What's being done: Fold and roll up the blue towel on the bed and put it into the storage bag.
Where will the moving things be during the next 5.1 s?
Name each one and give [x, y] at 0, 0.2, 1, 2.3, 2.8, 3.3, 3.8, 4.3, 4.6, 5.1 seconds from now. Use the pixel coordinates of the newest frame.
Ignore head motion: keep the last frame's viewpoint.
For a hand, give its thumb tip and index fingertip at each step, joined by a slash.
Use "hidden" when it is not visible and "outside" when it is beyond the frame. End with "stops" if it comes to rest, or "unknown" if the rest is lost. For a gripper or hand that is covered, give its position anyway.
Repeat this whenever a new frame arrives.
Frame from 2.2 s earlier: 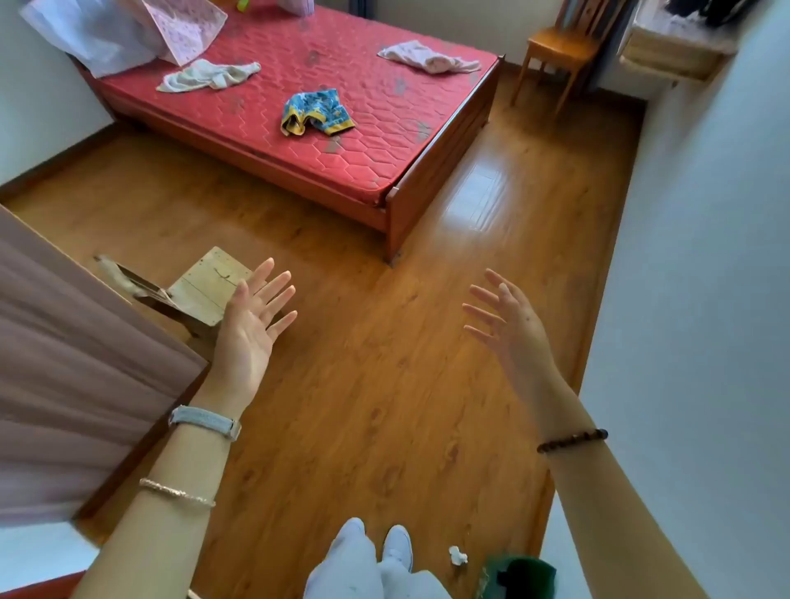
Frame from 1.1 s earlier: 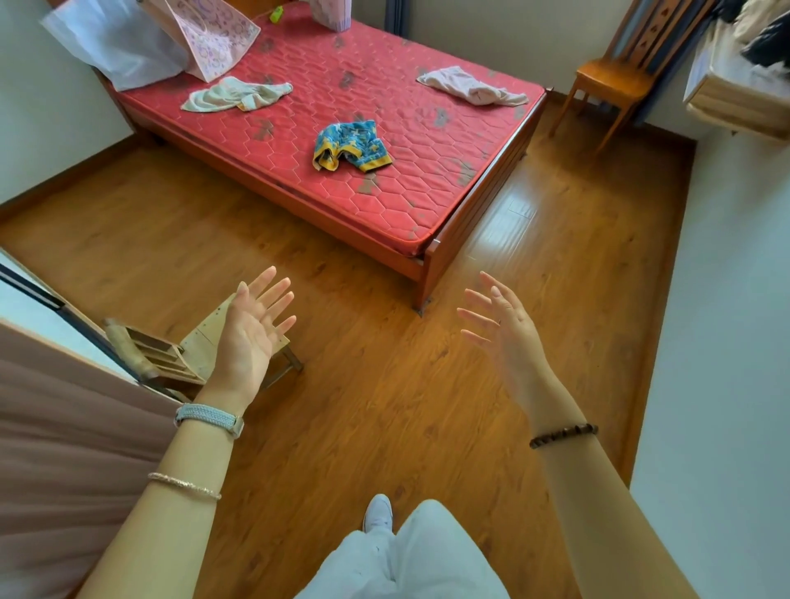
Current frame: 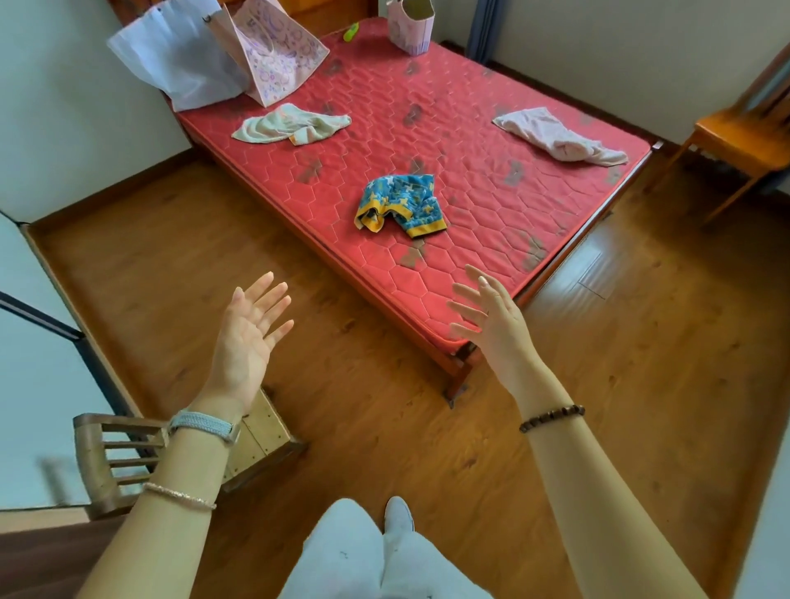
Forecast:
blue patterned towel with yellow border: [400, 204] [400, 204] [400, 204] [400, 204] [400, 204] [401, 202] [407, 196] [416, 137] [423, 86] [429, 82]
left hand: [242, 286]/[274, 275] [253, 259]/[279, 250] [247, 122]/[267, 127] [384, 107]/[389, 115] [405, 181]/[408, 175] [421, 205]/[409, 199] [402, 190]/[401, 188] [390, 120]/[389, 114] [380, 79]/[380, 63] [370, 84]/[379, 78]
right hand: [478, 279]/[464, 268] [466, 253]/[453, 245] [402, 145]/[393, 146] [446, 129]/[446, 130] [445, 191]/[447, 189] [436, 213]/[438, 215] [432, 208]/[435, 207] [455, 138]/[453, 132] [481, 87]/[478, 77] [489, 100]/[488, 88]

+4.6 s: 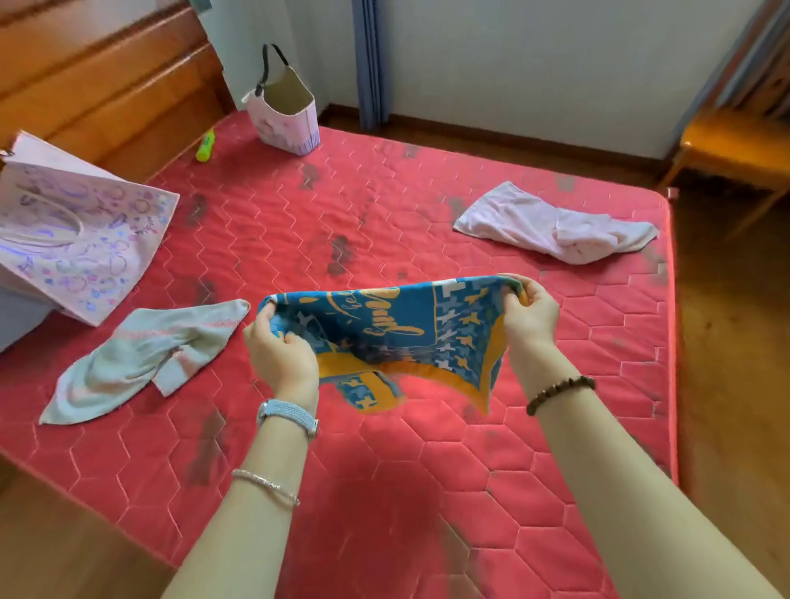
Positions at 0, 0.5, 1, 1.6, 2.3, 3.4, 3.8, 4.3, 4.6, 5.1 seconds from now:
blue patterned towel with yellow border: [385, 331] [394, 314] [400, 452] [397, 464] [399, 458] stops
left hand: [283, 340]/[268, 303] [264, 356]/[281, 342] [300, 552]/[320, 519] [295, 514]/[292, 492] [295, 421]/[287, 418] [287, 396]/[283, 388] [374, 422]/[371, 397] [334, 403]/[318, 380] [344, 418]/[324, 393] [360, 482]/[346, 451]
right hand: [507, 292]/[498, 280] [528, 309]/[518, 287] [528, 515]/[514, 486] [520, 491]/[511, 466] [473, 387]/[482, 379] [491, 367]/[498, 360] [382, 413]/[381, 392] [436, 389]/[448, 361] [420, 404]/[429, 375] [416, 459]/[424, 428]

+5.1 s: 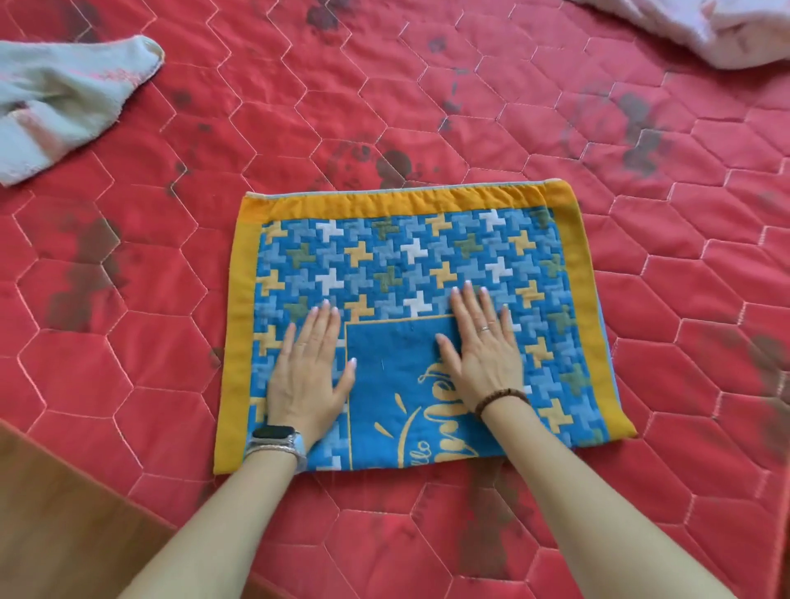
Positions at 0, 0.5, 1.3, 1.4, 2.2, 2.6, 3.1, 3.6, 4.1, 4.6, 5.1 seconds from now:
blue patterned towel with yellow border: [411, 325] [411, 325] [417, 325] [425, 325] [507, 316] [515, 321] [511, 318] [504, 334] [487, 370] stops
left hand: [348, 360]/[328, 313] [280, 372]/[238, 336] [282, 419]/[263, 365] [294, 419]/[276, 366] [411, 332]/[417, 301] [452, 340]/[434, 322] [462, 358]/[436, 331] [458, 444]/[428, 397] [423, 492]/[395, 432] [468, 313]/[466, 266] [454, 291]/[424, 239]
right hand: [441, 336]/[456, 293] [521, 363]/[547, 326] [243, 343]/[276, 319] [243, 329]/[276, 312] [574, 273]/[573, 258] [594, 302]/[598, 300] [585, 299]/[592, 298] [585, 381]/[593, 378] [568, 432]/[588, 413] [508, 313]/[507, 273] [497, 286]/[522, 245]

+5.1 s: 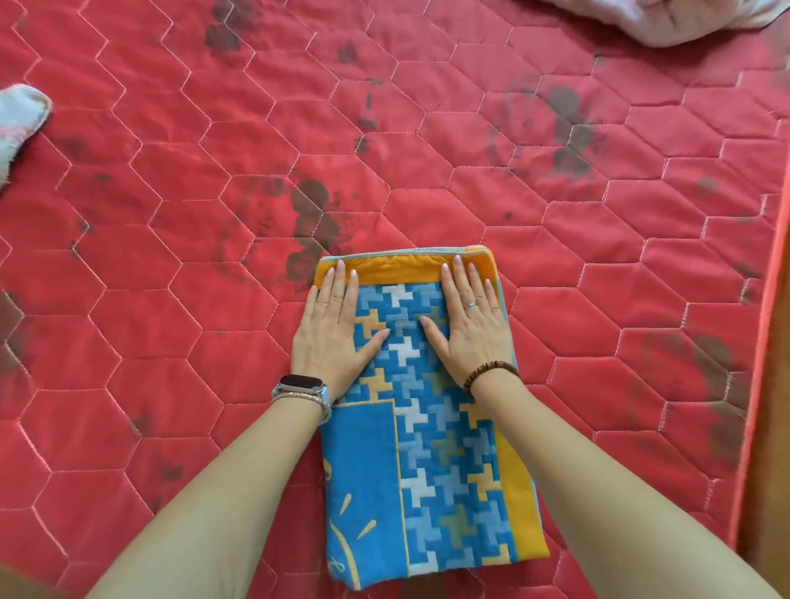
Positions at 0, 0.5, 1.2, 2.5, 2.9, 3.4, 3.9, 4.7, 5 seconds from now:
blue patterned towel with yellow border: [420, 408] [420, 408] [420, 408] [416, 420] [413, 450] [412, 437] [410, 431] [411, 408] [411, 402]
left hand: [382, 326]/[346, 273] [387, 343]/[350, 295] [406, 504]/[384, 429] [353, 562]/[357, 545] [327, 536]/[333, 543] [326, 532]/[341, 525] [323, 545]/[339, 513] [325, 461]/[326, 452] [316, 503]/[333, 444]
right hand: [425, 316]/[450, 267] [428, 335]/[444, 290] [439, 479]/[467, 422] [518, 538]/[514, 529] [506, 523]/[509, 521] [496, 537]/[478, 525] [514, 542]/[486, 510] [501, 468]/[498, 452] [504, 492]/[487, 451]

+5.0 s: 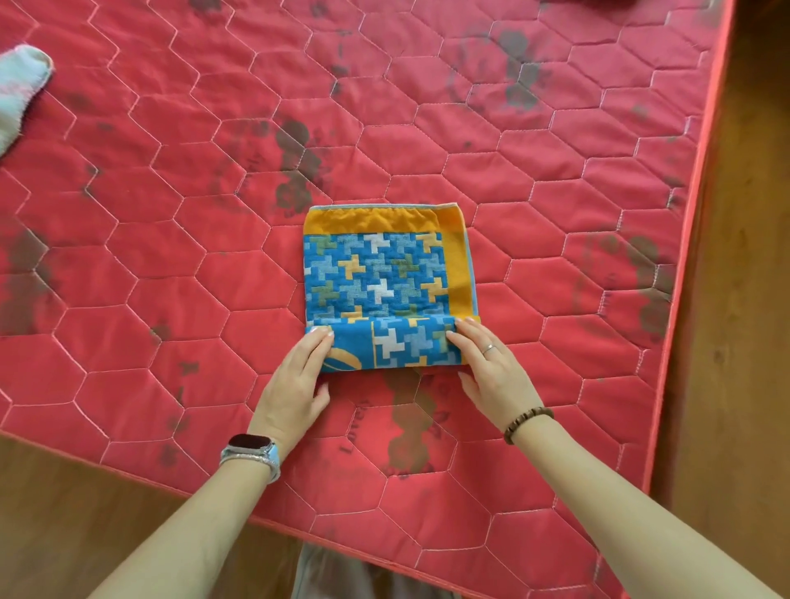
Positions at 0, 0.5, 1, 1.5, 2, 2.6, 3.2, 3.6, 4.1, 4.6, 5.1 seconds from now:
blue patterned towel with yellow border: [389, 293] [388, 293] [391, 307] [388, 307] [391, 297] [382, 273] [388, 261] [410, 226] hidden hidden hidden
left hand: [315, 386]/[326, 334] [321, 345]/[318, 319] [321, 316]/[314, 318] [322, 358]/[319, 317] [316, 333]/[317, 299] [309, 257]/[303, 274] [307, 234]/[300, 247] [256, 139]/[276, 156] unknown
right hand: [472, 367]/[455, 333] [465, 328]/[471, 308] [462, 304]/[481, 297] [460, 349]/[454, 315] [473, 308]/[465, 280] [455, 247]/[465, 252] [459, 228]/[465, 237] [591, 176]/[558, 213] unknown

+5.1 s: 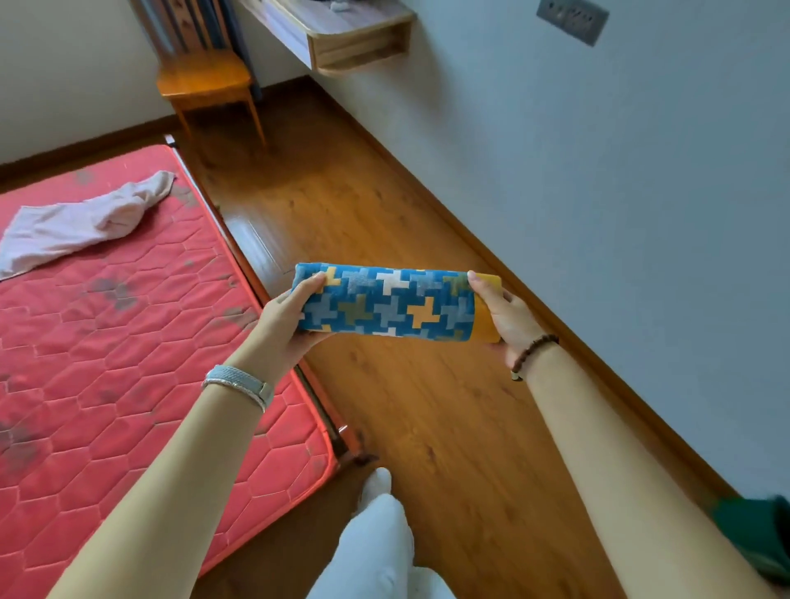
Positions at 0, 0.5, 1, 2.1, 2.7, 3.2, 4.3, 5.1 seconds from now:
blue patterned towel with yellow border: [396, 303] [432, 222] [387, 148] [269, 60] [199, 20] outside outside outside
left hand: [327, 278]/[332, 283] [376, 199]/[377, 211] [331, 126]/[330, 146] [220, 47]/[225, 69] [149, 6]/[156, 21] outside outside outside
right hand: [468, 273]/[462, 288] [488, 190]/[485, 212] [435, 116]/[434, 135] [296, 28]/[297, 49] outside/[229, 14] outside outside outside

